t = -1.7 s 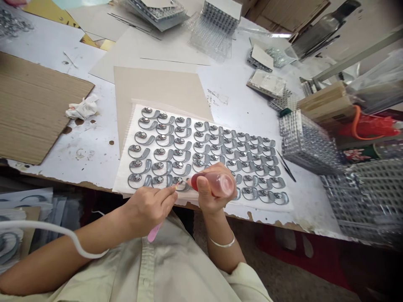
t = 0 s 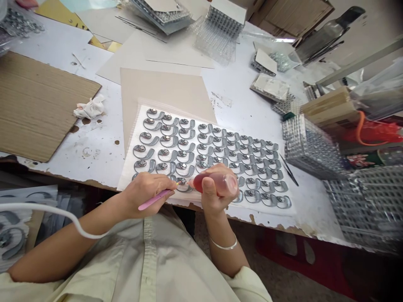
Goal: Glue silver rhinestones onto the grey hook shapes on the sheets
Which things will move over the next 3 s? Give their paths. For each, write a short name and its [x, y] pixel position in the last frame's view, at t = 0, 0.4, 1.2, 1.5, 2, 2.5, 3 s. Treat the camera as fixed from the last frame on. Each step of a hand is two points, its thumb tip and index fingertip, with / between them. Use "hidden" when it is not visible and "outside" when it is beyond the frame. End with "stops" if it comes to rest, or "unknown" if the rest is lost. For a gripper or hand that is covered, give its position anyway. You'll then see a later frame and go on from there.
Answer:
red glue squeeze bottle: [215, 184] [214, 182] [222, 180] [218, 178] [216, 177] [243, 177] [247, 172]
pink rhinestone picker pen: [159, 197] [159, 197] [161, 204] [161, 209] [161, 209] [152, 187] [140, 101]
left hand: [171, 191]/[177, 190] [171, 190]/[177, 189] [170, 192]/[179, 193] [170, 193]/[179, 194] [170, 193]/[180, 194] [169, 169]/[178, 170] [152, 102]/[154, 96]
right hand: [204, 177]/[205, 179] [202, 176]/[203, 179] [215, 174]/[213, 176] [209, 170]/[206, 178] [206, 169]/[205, 176] [250, 168]/[240, 175] [271, 165]/[243, 164]

